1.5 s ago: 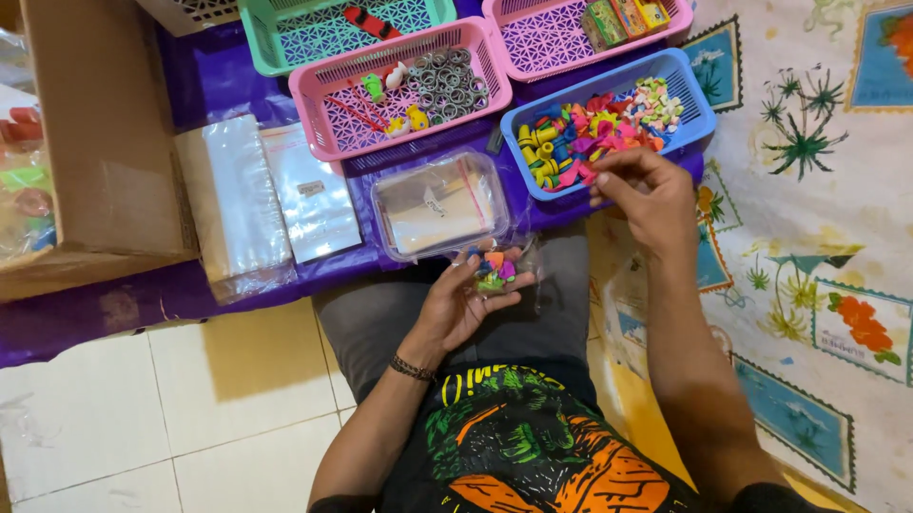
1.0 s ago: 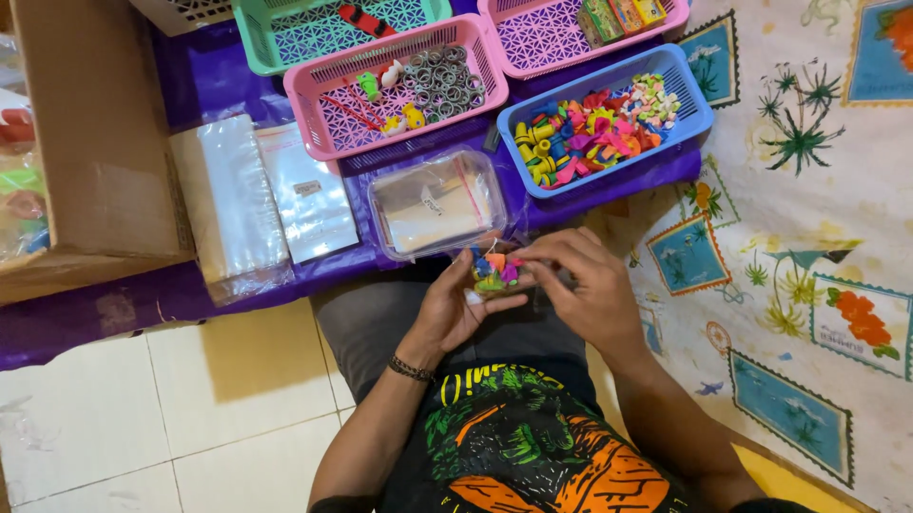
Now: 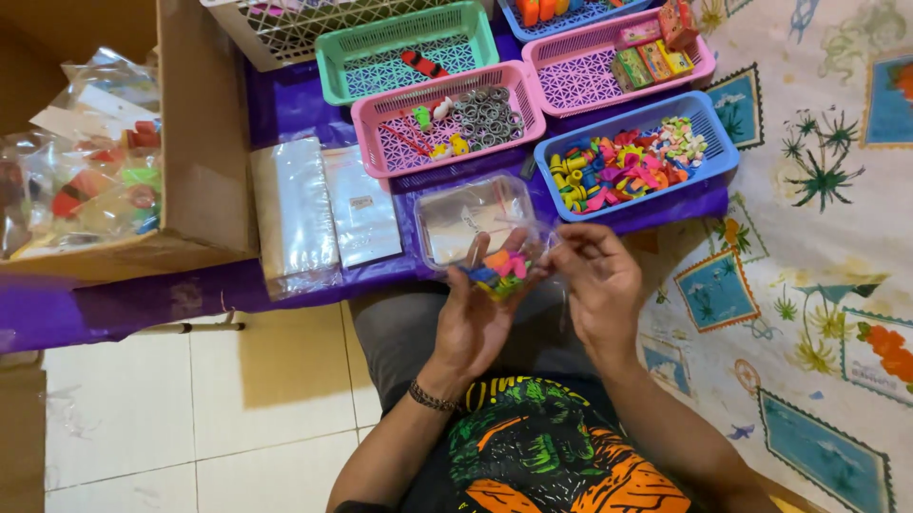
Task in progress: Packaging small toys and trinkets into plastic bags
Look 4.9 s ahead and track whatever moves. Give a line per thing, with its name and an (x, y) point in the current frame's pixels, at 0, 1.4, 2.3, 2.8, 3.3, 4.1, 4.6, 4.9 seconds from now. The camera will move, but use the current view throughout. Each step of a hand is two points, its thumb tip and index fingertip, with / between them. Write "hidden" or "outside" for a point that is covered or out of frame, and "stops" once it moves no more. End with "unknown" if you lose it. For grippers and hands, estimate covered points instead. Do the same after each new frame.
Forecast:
clear bag of colorful small toys: (504, 272) (492, 282) (522, 295) (521, 304) (528, 312) (538, 327) stops
left hand: (452, 268)/(483, 231) (424, 267)/(463, 238) (476, 277)/(486, 272) (479, 275)/(486, 270) (519, 291)/(506, 254) (540, 304)/(548, 282) (535, 307)/(538, 284) (532, 313)/(536, 291)
right hand: (556, 249)/(565, 227) (601, 211)/(570, 189) (554, 253)/(553, 246) (553, 257)/(549, 255) (557, 269)/(551, 267) (551, 262)/(543, 273) (535, 286)/(535, 281) (550, 265)/(553, 264)

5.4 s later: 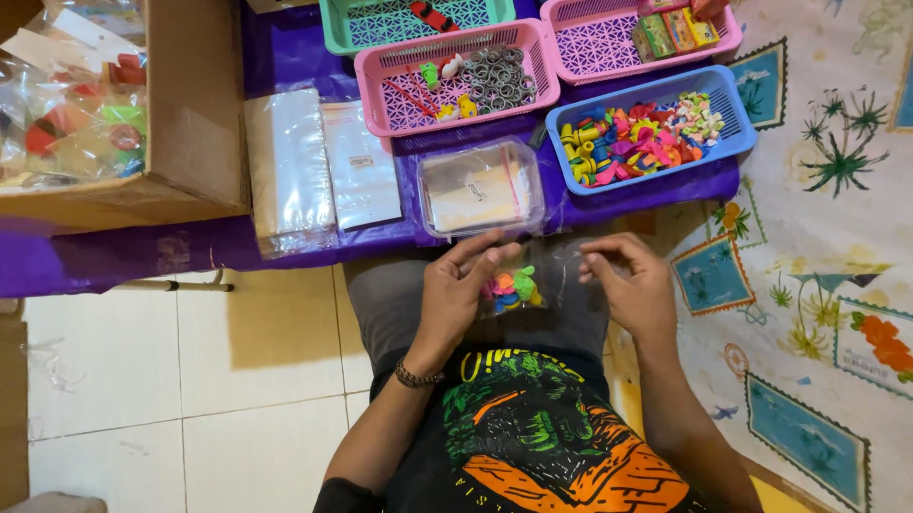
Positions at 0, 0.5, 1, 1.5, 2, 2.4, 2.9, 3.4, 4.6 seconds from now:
clear bag of colorful small toys: (515, 286) (520, 288) (534, 297) (529, 293) (538, 298) (537, 300) (537, 283) (544, 282) (551, 283)
left hand: (499, 251)/(500, 226) (506, 256)/(507, 230) (515, 259)/(531, 242) (500, 258)/(513, 243) (503, 254)/(509, 239) (498, 265)/(505, 251) (500, 275)/(513, 268) (518, 285)/(512, 262) (541, 287)/(528, 248)
right hand: (590, 255)/(585, 247) (588, 256)/(580, 246) (564, 253)/(561, 248) (569, 254)/(566, 245) (572, 258)/(577, 244) (583, 260)/(588, 259) (581, 269)/(587, 274) (591, 272)/(588, 269) (581, 274)/(581, 272)

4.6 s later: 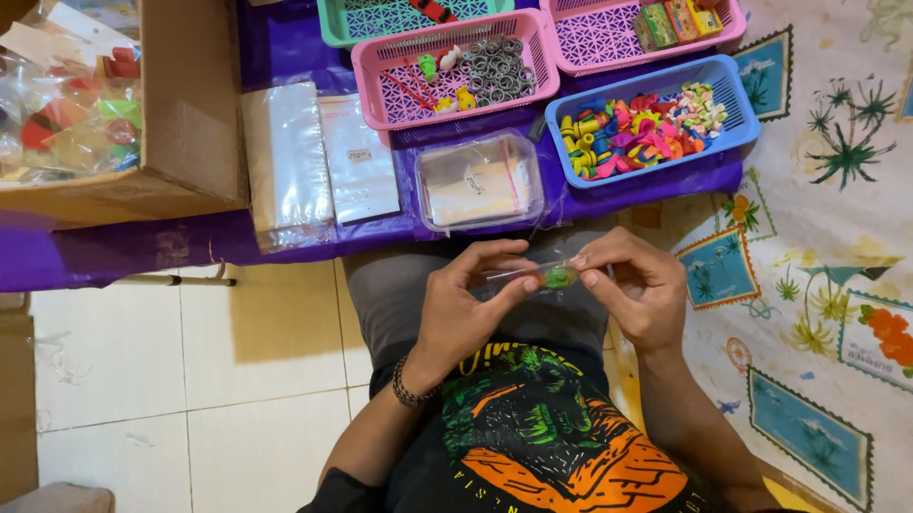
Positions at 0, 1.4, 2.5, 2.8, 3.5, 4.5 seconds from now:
clear bag of colorful small toys: (549, 278) (541, 284) (397, 245) (303, 242) (82, 91) (113, 105)
left hand: (539, 282)/(526, 242) (529, 273)/(534, 237) (385, 250)/(371, 227) (288, 256)/(262, 233) (166, 202)/(56, 169) (188, 204)/(66, 168)
right hand: (580, 269)/(579, 267) (554, 240)/(545, 245) (399, 270)/(400, 228) (323, 254)/(310, 224) (81, 91)/(70, 57) (192, 229)/(149, 207)

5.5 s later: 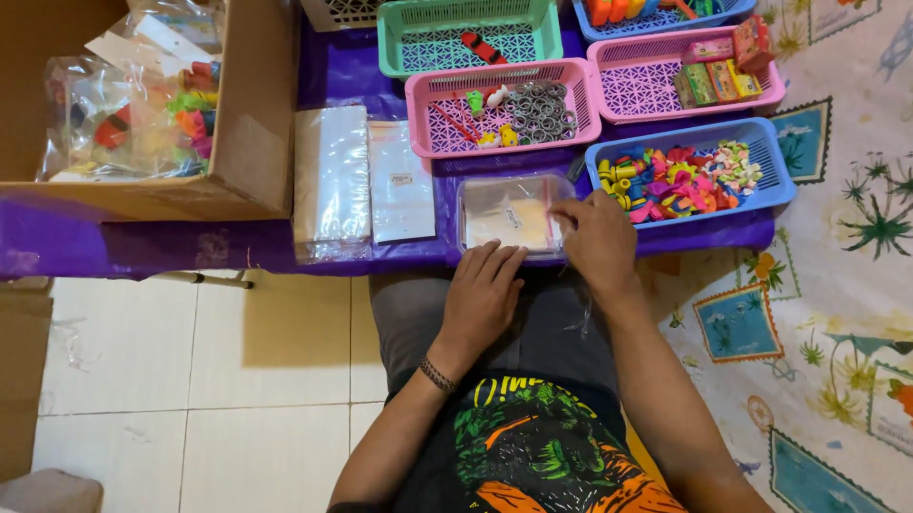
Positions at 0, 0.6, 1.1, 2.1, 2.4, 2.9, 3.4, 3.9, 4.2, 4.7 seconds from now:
clear bag with white header: hidden hidden hidden (461, 299) (507, 292) (513, 304) (519, 286) (532, 299) (530, 301) (537, 323)
left hand: (523, 281)/(525, 249) (450, 251)/(466, 235) (411, 213)/(412, 212) (417, 265)/(416, 259) (444, 268)/(435, 251) (476, 290)/(475, 280) (489, 287)/(495, 278) (513, 294)/(515, 290) (508, 295)/(511, 291) (511, 332)/(522, 294)
right hand: (559, 218)/(557, 211) (530, 240)/(527, 229) (526, 241)/(526, 230) (493, 333)/(494, 317) (569, 279)/(569, 270) (567, 292)/(571, 275) (561, 294)/(572, 270) (568, 288)/(587, 259) (565, 293)/(574, 275) (570, 306)/(573, 294)

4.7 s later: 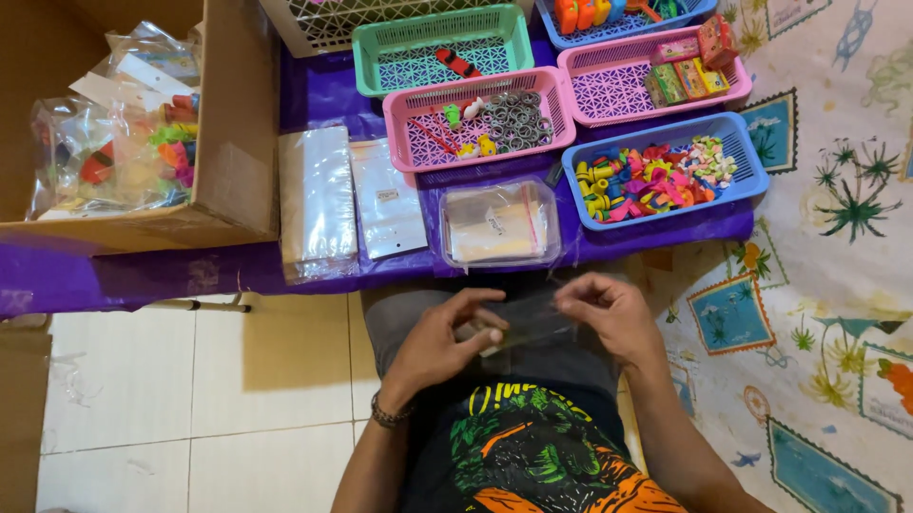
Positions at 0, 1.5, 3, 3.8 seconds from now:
clear bag with white header: (525, 322) (522, 305) (458, 274) (457, 279)
left hand: (498, 333)/(506, 294) (510, 303)/(500, 294) (393, 265)/(406, 220) (439, 266)/(452, 239)
right hand: (557, 304)/(559, 292) (540, 305)/(541, 298) (524, 324)/(520, 274) (506, 324)/(493, 298)

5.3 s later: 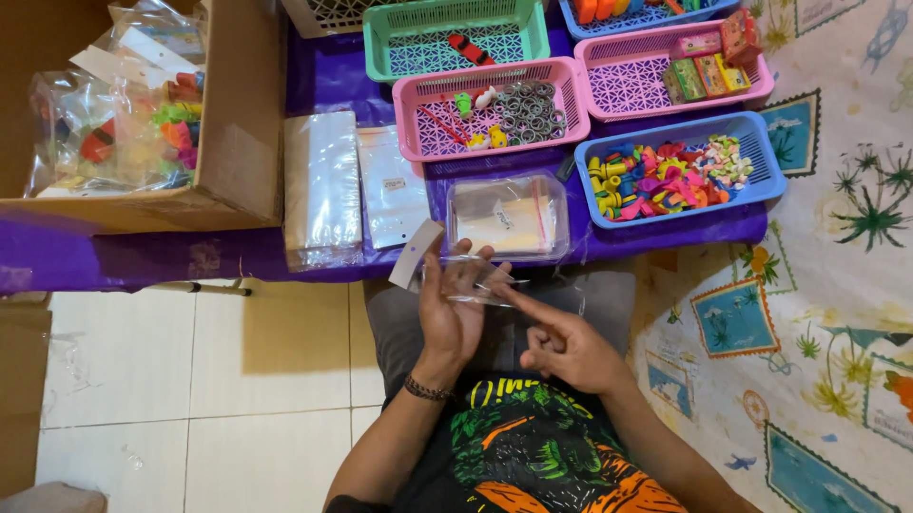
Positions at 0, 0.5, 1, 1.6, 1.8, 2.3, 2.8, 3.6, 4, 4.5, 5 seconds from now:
clear bag with white header: (456, 274) (387, 244) (393, 247) (432, 292) (437, 296) (442, 298) (445, 295) (446, 295) (449, 298) (445, 291) (457, 291)
yellow and white toy shark: (476, 141) (476, 141) (478, 127) (515, 298) (538, 310) (600, 338) (630, 337) (624, 348) (621, 356) (538, 308) (509, 304)
left hand: (423, 257)/(440, 232) (360, 223)/(366, 197) (372, 225)/(378, 198) (414, 277)/(424, 246) (417, 280)/(426, 248) (420, 279)/(430, 247) (427, 278)/(434, 244) (428, 276)/(436, 245) (429, 278)/(439, 247) (447, 294)/(422, 251) (466, 294)/(444, 246)
right hand: (511, 358)/(499, 279) (502, 164)/(498, 149) (480, 129)/(474, 122) (539, 316)/(508, 278) (554, 329)/(545, 297) (610, 349)/(615, 313) (632, 356)/(633, 303) (625, 367)/(640, 311) (626, 377)/(628, 348) (547, 313)/(551, 285) (520, 309)/(524, 298)

